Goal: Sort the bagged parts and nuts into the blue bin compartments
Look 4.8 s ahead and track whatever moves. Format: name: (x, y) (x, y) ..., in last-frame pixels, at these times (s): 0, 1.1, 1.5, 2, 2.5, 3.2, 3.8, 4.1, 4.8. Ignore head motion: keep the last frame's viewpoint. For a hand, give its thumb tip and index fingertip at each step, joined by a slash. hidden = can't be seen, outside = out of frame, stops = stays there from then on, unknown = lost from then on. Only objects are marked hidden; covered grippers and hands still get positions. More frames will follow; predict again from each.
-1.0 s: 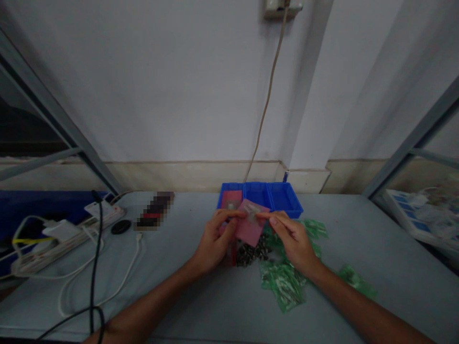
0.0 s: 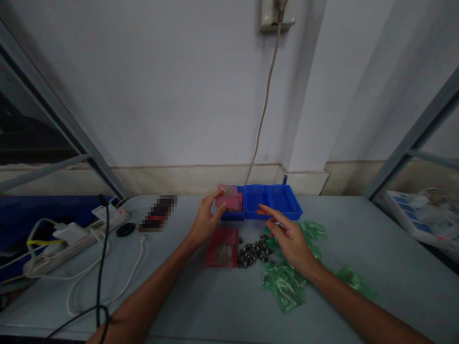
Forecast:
pink bag of small parts: (222, 247) (225, 248) (227, 245) (256, 226) (254, 229) (259, 233) (252, 226) (249, 228) (254, 226)
left hand: (225, 204)/(224, 193) (222, 269)/(231, 240) (221, 233)/(228, 237) (241, 224)/(247, 215) (248, 228)/(247, 234) (250, 256)/(256, 243) (242, 229)/(249, 223) (242, 223)/(241, 235) (235, 237)/(253, 226)
right hand: (267, 221)/(260, 205) (264, 224)/(258, 219) (261, 228)/(255, 220) (263, 224)/(259, 223) (263, 223)/(263, 226) (264, 220)/(265, 219) (265, 220)/(261, 220) (260, 224)/(263, 229) (264, 220)/(265, 220)

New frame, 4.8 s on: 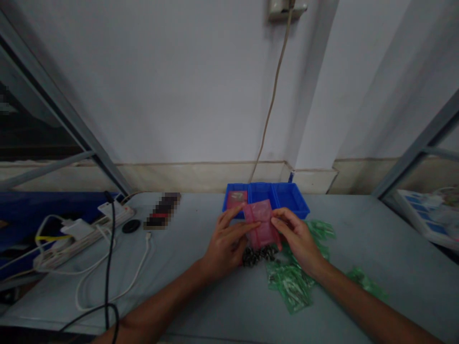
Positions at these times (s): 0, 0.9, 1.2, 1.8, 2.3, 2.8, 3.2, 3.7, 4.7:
left hand: (241, 236)/(260, 224) (244, 239)/(258, 222) (245, 228)/(243, 211) (247, 231)/(254, 219) (253, 241)/(257, 236) (244, 234)/(257, 220) (247, 228)/(253, 228) (243, 231)/(251, 217) (249, 222)/(247, 236)

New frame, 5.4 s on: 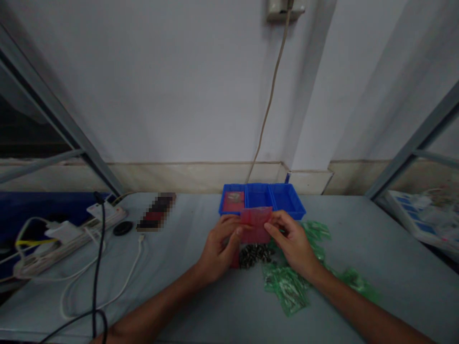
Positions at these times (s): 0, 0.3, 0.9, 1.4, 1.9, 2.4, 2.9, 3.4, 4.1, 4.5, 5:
pink bag of small parts: (256, 226) (254, 229) (257, 227) (261, 228) (251, 223) (249, 210) (234, 201) stops
pink bag of small parts: (235, 261) (235, 261) (235, 261) (235, 261) (235, 261) (235, 261) (235, 261) (235, 261) (230, 253) (243, 242) (265, 226)
left hand: (241, 230)/(255, 230) (240, 233)/(251, 220) (246, 228)/(243, 240) (247, 240)/(257, 243) (238, 226)/(245, 218) (241, 222)/(235, 203) (227, 208)/(232, 202) (232, 213)/(237, 202) (222, 255)/(232, 251) (230, 221)/(236, 224) (240, 222)/(250, 212)
right hand: (265, 224)/(266, 222) (268, 222)/(263, 221) (265, 222)/(268, 231) (268, 219)/(271, 223) (268, 222)/(262, 226) (266, 224)/(256, 217) (263, 225)/(257, 214) (263, 226)/(257, 219) (263, 227)/(257, 224) (257, 238)/(254, 226) (265, 223)/(267, 221)

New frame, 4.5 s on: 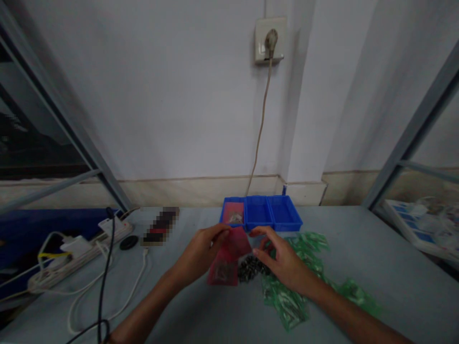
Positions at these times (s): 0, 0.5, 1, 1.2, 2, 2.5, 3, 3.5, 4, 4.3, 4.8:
pink bag of small parts: (234, 245) (253, 232) (248, 230) (250, 231) (253, 233) (252, 238) (253, 239) (248, 230) (250, 231) (249, 228) (246, 226)
left hand: (229, 232)/(235, 235) (239, 233)/(248, 223) (249, 234)/(255, 233) (249, 233)/(255, 234) (242, 240)/(254, 229) (241, 240)/(252, 231) (241, 239)/(252, 231) (243, 237)/(243, 239) (243, 237)/(248, 237) (242, 244)/(254, 235) (242, 235)/(243, 239)
right hand: (255, 249)/(252, 236) (262, 233)/(264, 232) (262, 231)/(261, 231) (264, 232)/(261, 230) (265, 228)/(267, 234) (266, 229)/(266, 229) (264, 231)/(267, 233) (267, 229)/(262, 227) (266, 230)/(265, 230) (266, 230)/(266, 233) (266, 229)/(264, 228)

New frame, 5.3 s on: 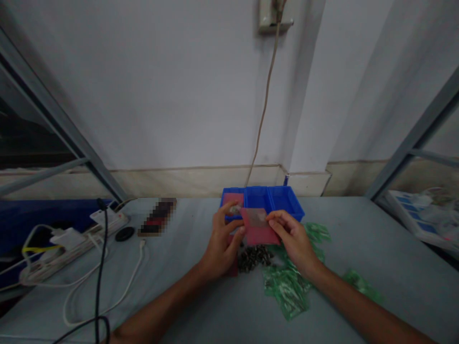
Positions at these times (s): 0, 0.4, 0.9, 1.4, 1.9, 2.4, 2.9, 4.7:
pink bag of small parts: (260, 226) (257, 222) (249, 228) (245, 232) (258, 225) (232, 203) stops
left hand: (244, 228)/(250, 228) (239, 232)/(253, 218) (244, 221)/(243, 231) (238, 216)/(241, 218) (246, 236)/(252, 229) (223, 206)/(228, 202) (232, 211)/(233, 200) unknown
right hand: (269, 220)/(268, 221) (268, 219)/(269, 222) (264, 225)/(263, 232) (260, 238)/(249, 235) (269, 224)/(261, 221) (267, 219)/(260, 213) (262, 229)/(254, 228) (268, 295)/(256, 276)

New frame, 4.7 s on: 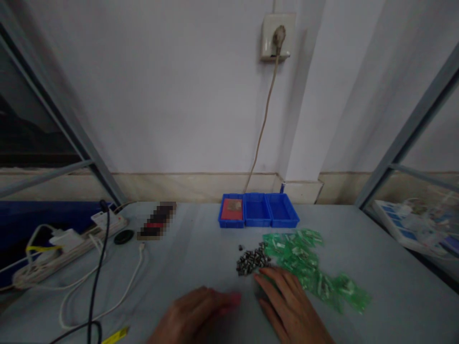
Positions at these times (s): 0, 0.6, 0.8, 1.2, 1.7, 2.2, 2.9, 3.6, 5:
pink bag of small parts: hidden (249, 222) (250, 231) (250, 227) (249, 230) (256, 229) (252, 231) (252, 224) (252, 227)
right hand: (267, 295)/(255, 277) (256, 220)/(255, 225) (256, 220)/(259, 225) (262, 221)/(262, 223) (261, 236)/(254, 222) (260, 225)/(264, 214) (259, 226)/(261, 216) (264, 222)/(261, 221) (261, 223)/(258, 221)

